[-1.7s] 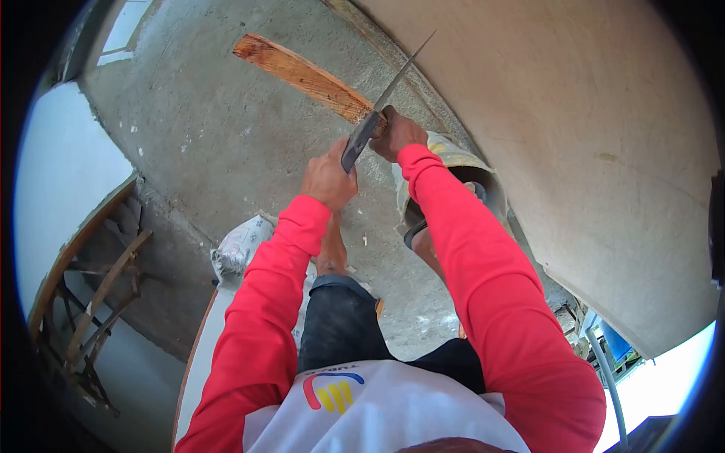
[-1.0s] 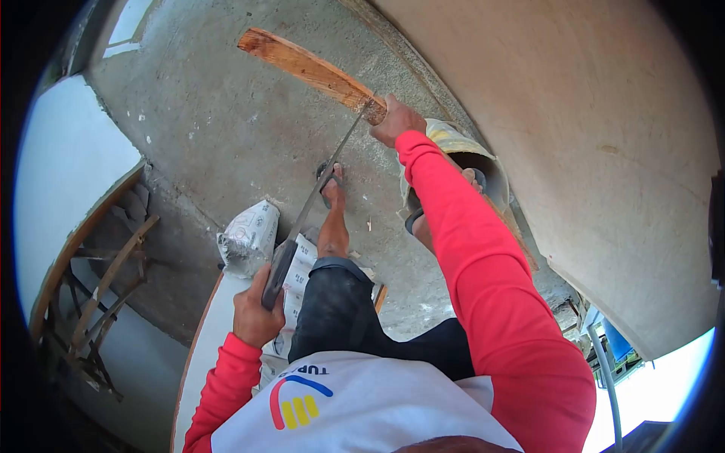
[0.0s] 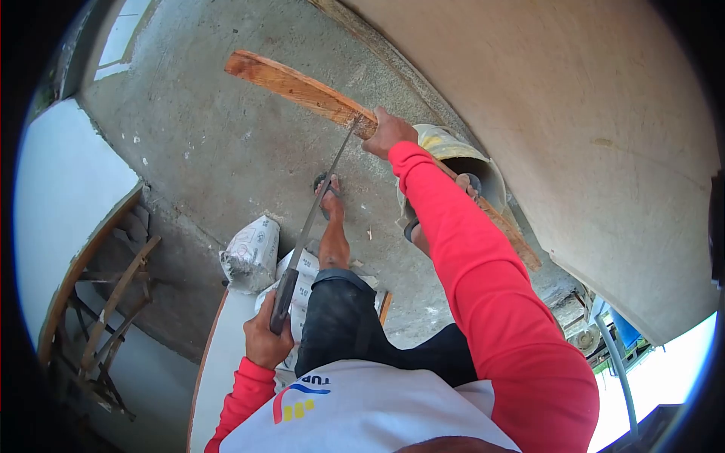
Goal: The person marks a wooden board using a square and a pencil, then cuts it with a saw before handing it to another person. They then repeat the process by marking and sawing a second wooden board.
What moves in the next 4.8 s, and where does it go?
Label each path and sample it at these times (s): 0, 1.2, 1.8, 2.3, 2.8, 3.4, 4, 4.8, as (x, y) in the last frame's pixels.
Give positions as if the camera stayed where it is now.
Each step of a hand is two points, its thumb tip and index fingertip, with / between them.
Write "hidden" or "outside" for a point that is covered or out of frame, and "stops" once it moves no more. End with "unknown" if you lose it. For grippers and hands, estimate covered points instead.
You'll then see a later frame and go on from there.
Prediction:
hand saw with black handle: (308, 224) (364, 109) (354, 133) (345, 145) (335, 170) (311, 233) (321, 203) (332, 183)
left hand: (285, 318)/(275, 288) (343, 172)/(337, 150) (331, 200)/(327, 177) (325, 214)/(318, 191) (313, 243)/(308, 216) (295, 304)/(288, 277) (299, 279)/(293, 255) (313, 258)/(308, 233)

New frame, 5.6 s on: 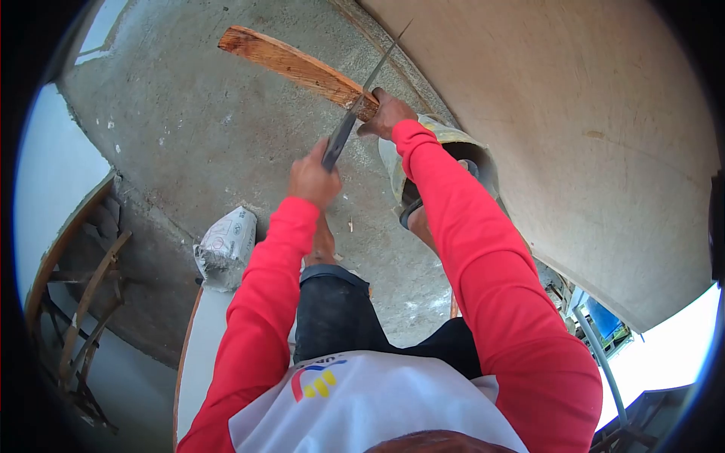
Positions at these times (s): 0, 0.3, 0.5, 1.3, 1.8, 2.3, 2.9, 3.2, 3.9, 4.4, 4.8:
hand saw with black handle: (357, 106) (308, 211) (355, 108) (310, 214) (313, 202) (313, 206) (316, 182) (306, 154) (242, 228) (218, 268) (243, 286)
reddish-orange wooden board: (342, 92) (341, 95) (342, 92) (341, 95) (341, 95) (340, 95) (365, 107) (365, 107) (438, 174) (412, 152) (409, 138)
left hand: (334, 163)/(325, 143) (287, 305)/(275, 275) (331, 167)/(322, 147) (293, 294)/(281, 263) (294, 280)/(287, 251) (291, 290)/(283, 259) (304, 219)/(300, 194) (291, 194)/(290, 178) (223, 279)/(216, 272) (219, 312)/(213, 313) (248, 331)/(245, 334)
right hand: (363, 134)/(374, 101) (361, 137)/(373, 101) (364, 135)/(375, 100) (362, 136)/(373, 102) (363, 135)/(374, 104) (363, 136)/(374, 103) (361, 135)/(372, 98) (361, 136)/(378, 96) (577, 242)/(598, 221) (452, 191)/(468, 151) (441, 174)/(445, 148)

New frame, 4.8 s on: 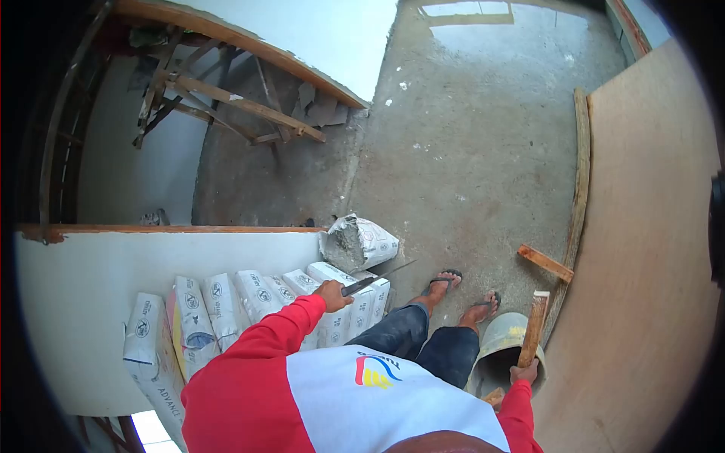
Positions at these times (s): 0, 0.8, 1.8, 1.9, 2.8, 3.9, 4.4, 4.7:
hand saw with black handle: (372, 280) (303, 212) (148, 168) (144, 163) (131, 114) (142, 108) stops
reddish-orange wooden board: (532, 334) (412, 134) (325, 107) (319, 110) (262, 105) (150, 60) (114, 65) (114, 57)
left hand: (352, 301)/(341, 297) (291, 238)/(291, 245) (159, 159)/(156, 166) (155, 155)/(149, 163) (134, 111)/(130, 118) (149, 156)/(154, 155) (205, 162)/(206, 167) (205, 166)/(206, 170)
right hand: (515, 367)/(532, 358) (439, 205)/(460, 193) (370, 105)/(381, 102) (363, 105)/(372, 102) (286, 102)/(301, 92) (167, 84)/(173, 66) (125, 53)/(131, 44) (123, 47)/(131, 34)

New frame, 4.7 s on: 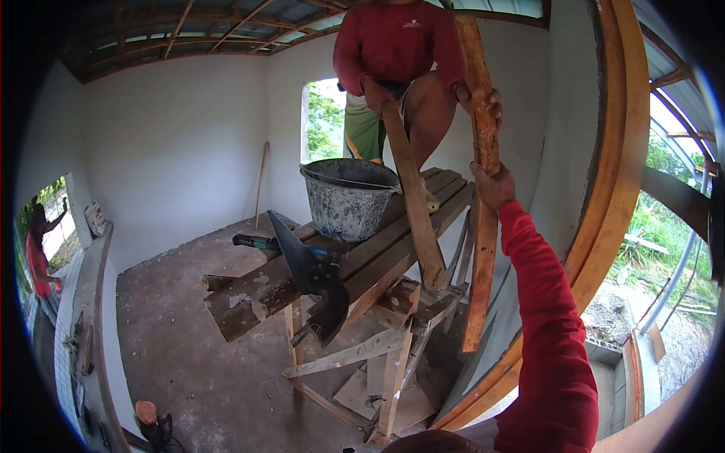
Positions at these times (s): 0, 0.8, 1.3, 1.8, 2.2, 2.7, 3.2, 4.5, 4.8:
hand saw with black handle: (308, 270) (308, 270) (308, 270) (308, 270) (308, 270) (308, 270) (308, 270) (310, 321) outside
pale brown wooden board: (413, 195) (413, 195) (424, 208) (388, 238) (370, 230) (401, 227) (419, 270) (418, 404) outside
left hand: (302, 448)/(295, 451) outside outside (292, 448)/(289, 448) (305, 446)/(304, 447) (339, 439)/(341, 434) (365, 389)/(373, 379) (352, 375)/(339, 373) outside
right hand: (473, 165)/(483, 166) (433, 214)/(450, 181) (422, 252)/(433, 226) (409, 332)/(417, 285) (387, 344)/(407, 293) (387, 322)/(414, 270) (398, 272)/(424, 239) (411, 400)/(406, 357) outside/(384, 449)

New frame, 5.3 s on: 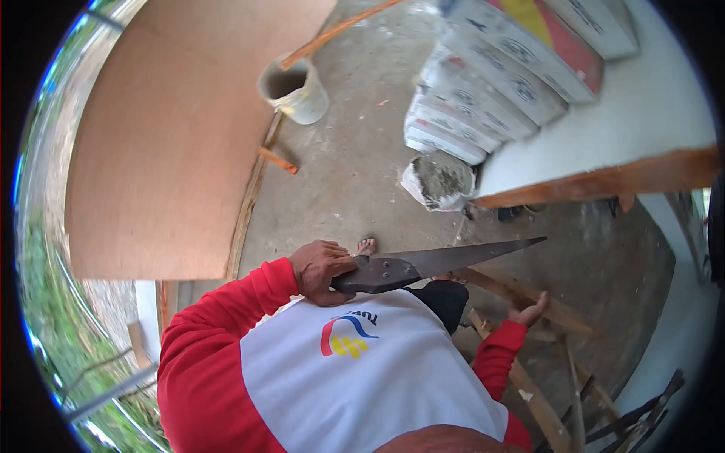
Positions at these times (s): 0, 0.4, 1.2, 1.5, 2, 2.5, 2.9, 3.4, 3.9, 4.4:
hand saw with black handle: (425, 264) (206, 242) (200, 150) (206, 125) (217, 92) (260, 62) (277, 74) stops
pale brown wooden board: (521, 299) (357, 205) (275, 92) (268, 87) (277, 84) (273, 90) stops
left hand: (345, 294)/(347, 275) (221, 272)/(218, 265) (217, 179)/(225, 187) (213, 149)/(222, 161) (215, 115)/(219, 128) (268, 92)/(261, 87) (291, 104)/(284, 98) (317, 81)/(317, 79) (293, 73)/(289, 75) (228, 98)/(231, 102)
right hand: (547, 293)/(542, 289) (360, 174)/(359, 177) (258, 79)/(283, 82) (251, 85)/(274, 85) (265, 90)/(279, 86) (324, 91)/(335, 89) (377, 98)/(389, 96) outside outside unknown

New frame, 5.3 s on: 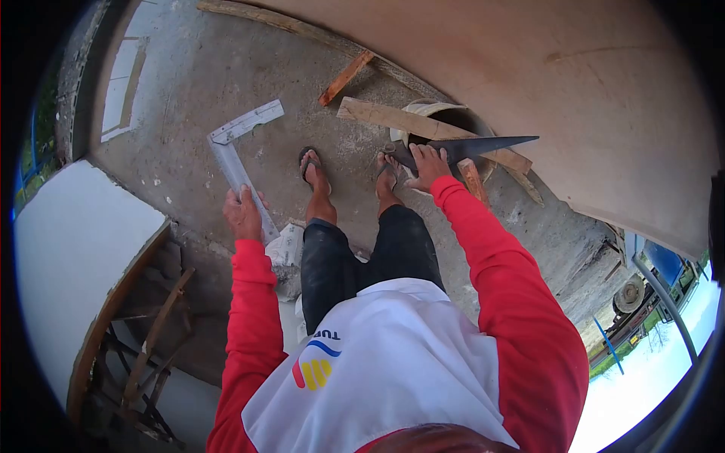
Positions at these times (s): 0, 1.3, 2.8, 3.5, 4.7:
pale brown wooden board: (436, 128) (406, 119) (438, 130) stops
metal try square: (232, 162) (380, 121) hidden (376, 129) (387, 132)
yellow pencil: hidden hidden hidden (370, 113) (346, 207)
left hand: (244, 186)/(249, 190) (370, 145)/(366, 134) unknown
right hand: (407, 178)/(415, 147) (399, 131)/(388, 92) unknown

